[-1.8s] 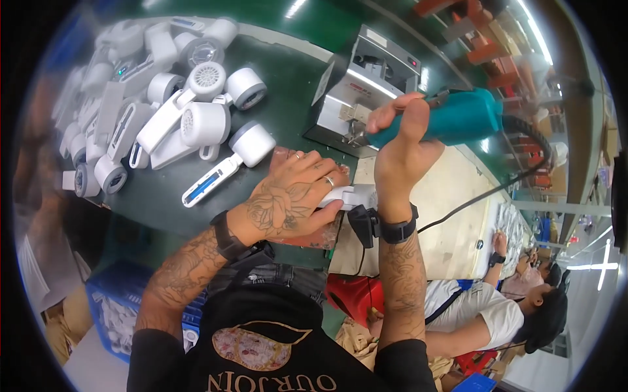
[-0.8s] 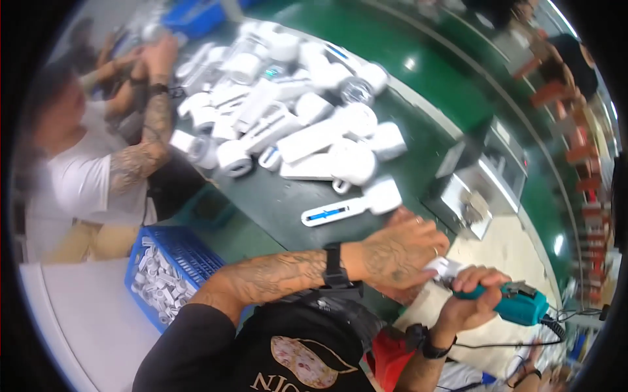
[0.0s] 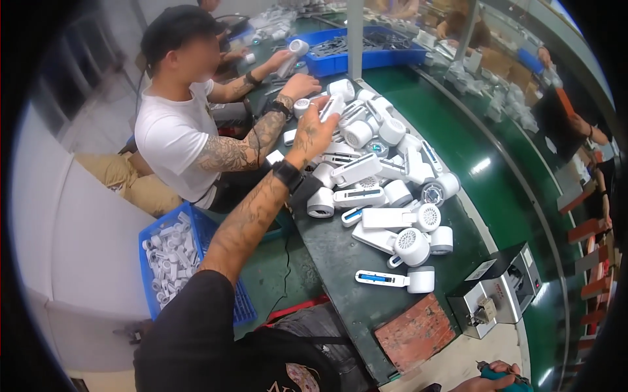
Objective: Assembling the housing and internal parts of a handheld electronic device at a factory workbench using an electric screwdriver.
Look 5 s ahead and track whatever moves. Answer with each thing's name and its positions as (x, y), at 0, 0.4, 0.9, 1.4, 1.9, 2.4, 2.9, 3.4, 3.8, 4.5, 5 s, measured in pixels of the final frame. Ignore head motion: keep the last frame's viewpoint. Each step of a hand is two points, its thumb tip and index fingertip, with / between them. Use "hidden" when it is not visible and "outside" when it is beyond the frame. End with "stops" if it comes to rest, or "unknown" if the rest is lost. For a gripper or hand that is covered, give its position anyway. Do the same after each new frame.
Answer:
teal electric screwdriver: (505, 379) (502, 381) (502, 382) hidden hidden hidden hidden (478, 356) (485, 362) (491, 367) (473, 352)
left hand: (336, 117)/(326, 100) (330, 126)/(321, 109) (324, 122)/(323, 127) (363, 126)/(351, 102) (487, 297)/(490, 285) (472, 300)/(475, 290) (471, 300)/(473, 292) (464, 309)/(492, 293) (464, 306)/(495, 289) (464, 306)/(488, 293) (466, 305)/(484, 294)
right hand: (515, 379)/(515, 367) (508, 378)/(511, 367) (505, 378)/(508, 365) (507, 383)/(511, 368) (520, 359)/(520, 348) (505, 368)/(515, 358) (503, 363)/(515, 350) (496, 367)/(507, 352) (493, 368)/(503, 353) stops

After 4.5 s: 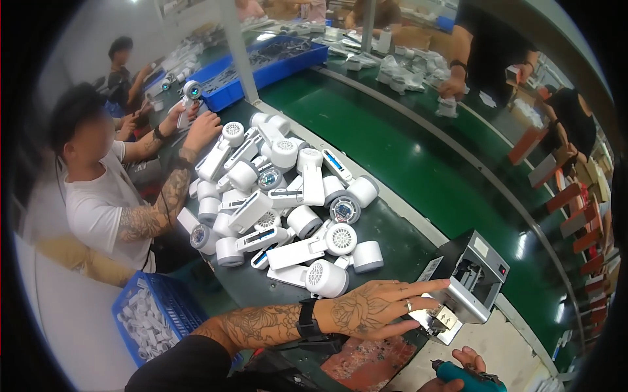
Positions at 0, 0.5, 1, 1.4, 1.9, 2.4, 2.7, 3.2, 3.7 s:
teal electric screwdriver: (467, 377) (442, 365) (438, 364) (464, 378) (463, 382) (462, 380) (459, 382) stops
left hand: (412, 323)/(437, 304) (415, 322)/(434, 305) (412, 323)/(427, 309) (397, 314)/(414, 299) (396, 314)/(414, 303) stops
right hand: (462, 384)/(477, 352) (464, 382)/(482, 353) (462, 381)/(482, 354) (448, 377)/(462, 344) (443, 376)/(466, 348) (443, 373)/(464, 346) (441, 372)/(463, 347) stops

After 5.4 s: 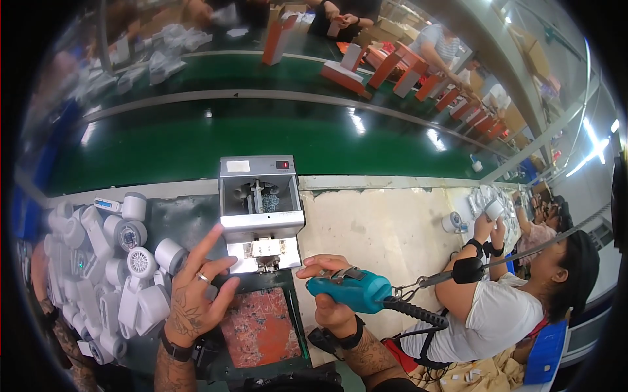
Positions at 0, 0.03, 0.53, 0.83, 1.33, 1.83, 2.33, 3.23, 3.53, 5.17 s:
teal electric screwdriver: (350, 290) (351, 290) (359, 282) (315, 287) (307, 288) (317, 283) (351, 276) (359, 277) (357, 278) (353, 280)
left hand: (232, 282)/(231, 262) (232, 282)/(231, 262) (240, 282)/(238, 261) (243, 278)/(240, 260) (244, 276)/(241, 261) (245, 276)/(244, 259) (235, 276)/(233, 254) unknown
right hand: (313, 299)/(317, 260) (313, 298)/(317, 260) (339, 293)/(338, 252) (342, 289)/(344, 248) (339, 284)/(339, 243) (339, 284)/(343, 244) (336, 286)/(339, 247) (330, 286)/(333, 244) (330, 287)/(335, 245) (324, 289)/(327, 248)

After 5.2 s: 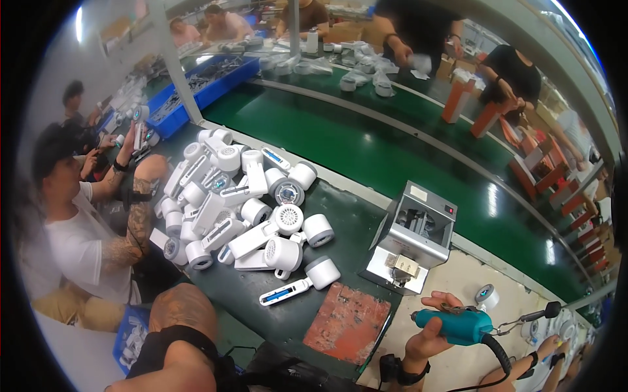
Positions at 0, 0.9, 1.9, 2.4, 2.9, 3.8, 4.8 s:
teal electric screwdriver: (454, 325) (451, 325) (453, 327) (448, 327) (445, 316) (480, 387) (467, 301)
white handheld fan: (484, 299) (484, 299) (484, 299) (484, 299) (484, 299) (479, 307) (377, 327)
right hand: (435, 319)/(448, 293) (434, 321)/(447, 294) (430, 321)/(447, 297) (421, 319)/(443, 298) (416, 312)/(441, 291) (469, 380)/(482, 361) (452, 304)/(451, 263)

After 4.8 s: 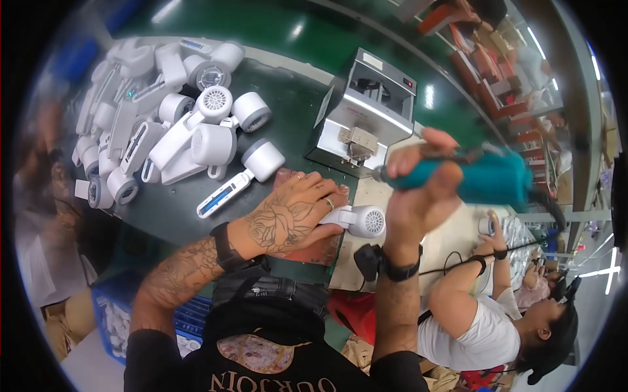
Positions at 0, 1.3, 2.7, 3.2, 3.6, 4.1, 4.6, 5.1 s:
teal electric screwdriver: (461, 176) (427, 189) (428, 221) (427, 223) (437, 284) (438, 291) (439, 318) (453, 265)
white handheld fan: (341, 218) (336, 211) (335, 212) (334, 218) (182, 131) hidden hidden hidden
white handheld fan: hidden hidden (427, 190) (427, 190) (427, 190) (427, 190) (432, 207) (375, 229)
left hand: (336, 229)/(346, 201) (332, 228)/(342, 195) (332, 224)/(342, 199) (333, 226)/(342, 201) (188, 147)/(179, 124) (141, 70)/(139, 53) (430, 225)/(421, 201) (358, 238)/(361, 220)
right hand: (451, 177)/(429, 132) (411, 189)/(387, 180) (413, 224)/(390, 199) (400, 225)/(387, 204) (466, 312)/(441, 265) (430, 309)/(412, 265) (421, 332)/(413, 291) (447, 272)/(430, 239)

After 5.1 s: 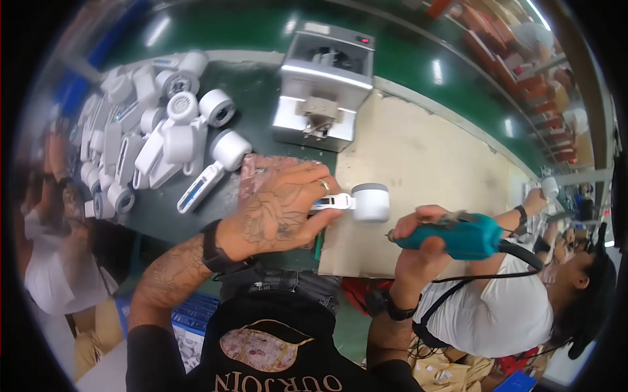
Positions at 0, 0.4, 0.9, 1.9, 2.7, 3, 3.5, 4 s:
teal electric screwdriver: (451, 237) (411, 125) (365, 88) (361, 144) (384, 142) (386, 159) (388, 182) (485, 203)
white handheld fan: (341, 202) (299, 194) (292, 194) (293, 192) (293, 191) (294, 191) (291, 186) (221, 196)
left hand: (334, 216)/(335, 196) (308, 211)/(311, 176) (307, 212)/(310, 173) (306, 210)/(306, 170) (303, 199)/(309, 171) (302, 203)/(306, 176) (303, 200)/(307, 173) (243, 211)/(246, 181)
right hand: (439, 247)/(422, 208) (412, 123)/(368, 88) (333, 72)/(324, 84) (332, 136)/(332, 141) (367, 137)/(349, 118) unknown

